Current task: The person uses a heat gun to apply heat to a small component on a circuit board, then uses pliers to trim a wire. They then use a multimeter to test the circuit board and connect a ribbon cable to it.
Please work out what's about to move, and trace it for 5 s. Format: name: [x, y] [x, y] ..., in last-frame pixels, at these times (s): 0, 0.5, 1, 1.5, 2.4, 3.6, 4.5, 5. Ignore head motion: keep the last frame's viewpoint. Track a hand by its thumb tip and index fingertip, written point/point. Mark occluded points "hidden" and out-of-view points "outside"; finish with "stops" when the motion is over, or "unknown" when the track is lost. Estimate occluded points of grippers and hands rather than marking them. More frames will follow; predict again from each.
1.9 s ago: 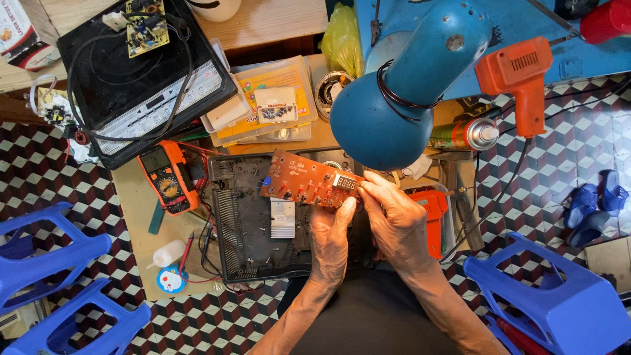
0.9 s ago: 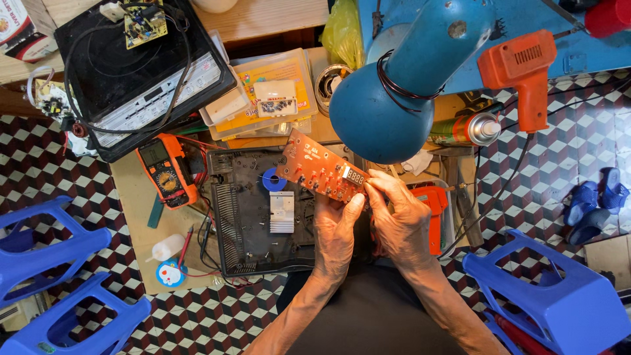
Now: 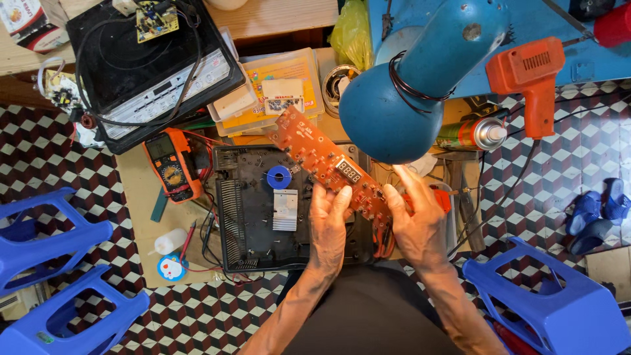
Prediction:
long brown and green circuit board with ribbon cable: [339, 170] [331, 165] [337, 165] [345, 174] [356, 143] [365, 160] [370, 165] [361, 159]
left hand: [346, 191]/[340, 169] [343, 186]/[341, 166] [348, 188]/[344, 166] [330, 183]/[342, 178] [363, 191]/[361, 162] [352, 181]/[364, 163] [358, 181]/[365, 164] [359, 177]/[360, 160]
right hand: [390, 188]/[397, 163] [369, 210]/[369, 199] [368, 208]/[368, 200] [377, 199]/[370, 198] [365, 218]/[375, 192] [373, 191]/[385, 156] [365, 190]/[384, 158] [366, 195]/[368, 166]

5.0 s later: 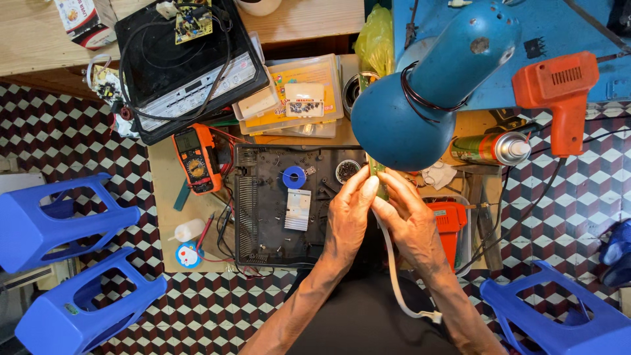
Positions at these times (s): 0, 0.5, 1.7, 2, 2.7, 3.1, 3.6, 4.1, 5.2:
left hand: [371, 182]/[373, 166] [370, 186]/[376, 168] [373, 185]/[374, 175] [374, 187]/[374, 176] [372, 188]/[372, 179] stops
right hand: [376, 201]/[381, 172] [387, 194]/[381, 176] [404, 197]/[382, 180] [401, 199]/[382, 181] [395, 201]/[377, 184] stops

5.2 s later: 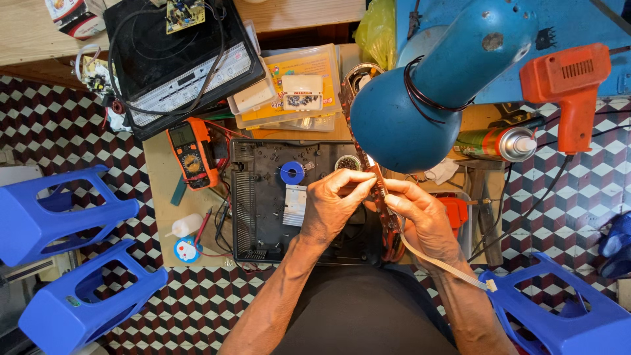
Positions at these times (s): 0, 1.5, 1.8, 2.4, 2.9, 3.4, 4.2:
left hand: [371, 184]/[371, 176] [371, 185]/[372, 176] [373, 185]/[374, 170] [372, 183]/[375, 171] [363, 175]/[367, 168] [363, 176]/[367, 170] [370, 175]/[370, 178]

